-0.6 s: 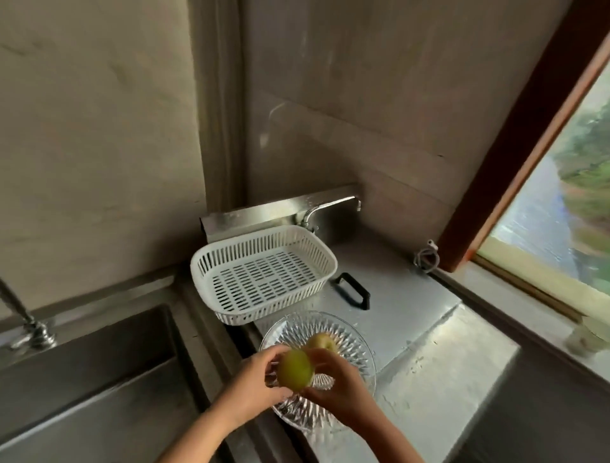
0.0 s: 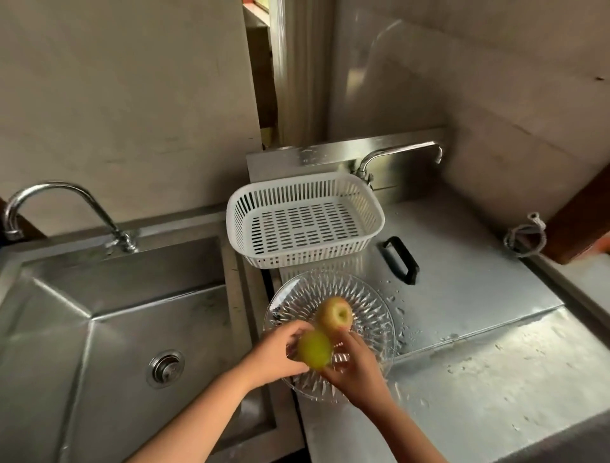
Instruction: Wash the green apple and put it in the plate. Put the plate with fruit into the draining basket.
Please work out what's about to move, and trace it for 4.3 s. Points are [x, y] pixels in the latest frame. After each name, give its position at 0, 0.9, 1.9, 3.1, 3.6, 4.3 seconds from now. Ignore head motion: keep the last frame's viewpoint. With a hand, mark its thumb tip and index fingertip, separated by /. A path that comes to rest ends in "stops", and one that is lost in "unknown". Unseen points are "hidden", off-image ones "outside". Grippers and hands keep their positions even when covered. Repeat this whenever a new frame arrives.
green apple: [315, 349] [313, 346] [295, 295] [292, 223] stops
clear glass plate: [330, 334] [331, 337] [314, 290] [304, 218] stops
red-yellow apple: [335, 316] [335, 316] [315, 259] [306, 200] stops
left hand: [309, 370]/[318, 331] [271, 346]/[269, 326] [243, 303]/[244, 281] [257, 230]/[254, 218] [259, 229]/[254, 217] [253, 221]/[244, 214]
right hand: [314, 366]/[322, 334] [387, 343]/[390, 328] [386, 289]/[379, 266] [358, 217]/[354, 205] [355, 217]/[353, 205] [353, 216]/[359, 207]

